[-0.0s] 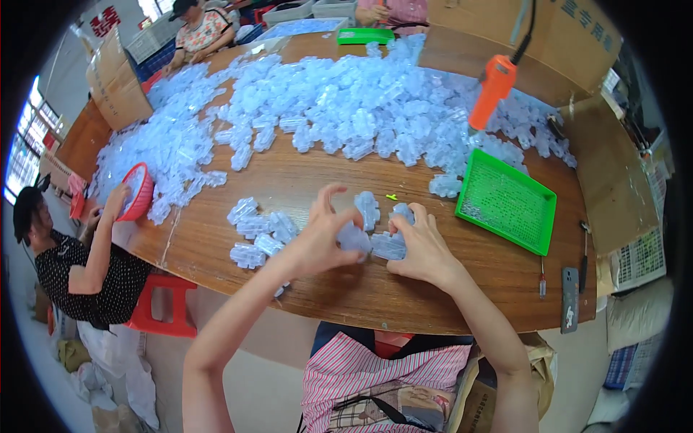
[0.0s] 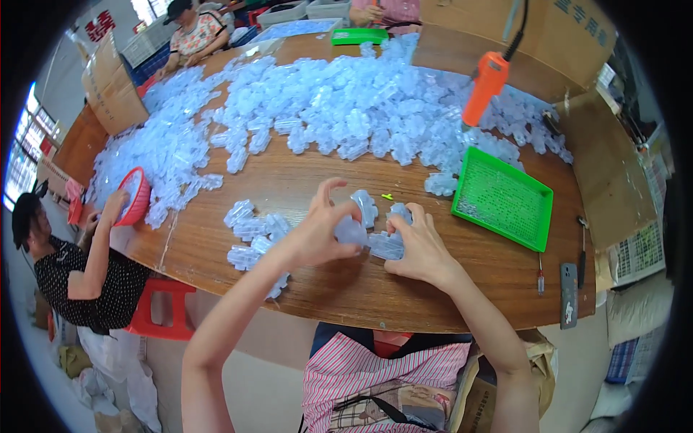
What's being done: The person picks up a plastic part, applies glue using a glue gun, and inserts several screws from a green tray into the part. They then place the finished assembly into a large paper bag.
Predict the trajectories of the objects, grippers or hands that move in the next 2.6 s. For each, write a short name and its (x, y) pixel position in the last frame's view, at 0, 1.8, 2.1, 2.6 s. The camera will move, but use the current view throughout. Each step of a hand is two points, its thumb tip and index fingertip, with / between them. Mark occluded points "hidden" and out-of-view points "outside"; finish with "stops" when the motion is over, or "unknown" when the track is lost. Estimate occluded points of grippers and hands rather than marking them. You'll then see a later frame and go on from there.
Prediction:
left hand: (357, 252)/(358, 222) (551, 378)/(556, 372) unknown
right hand: (391, 261)/(392, 229) outside/(551, 431) unknown

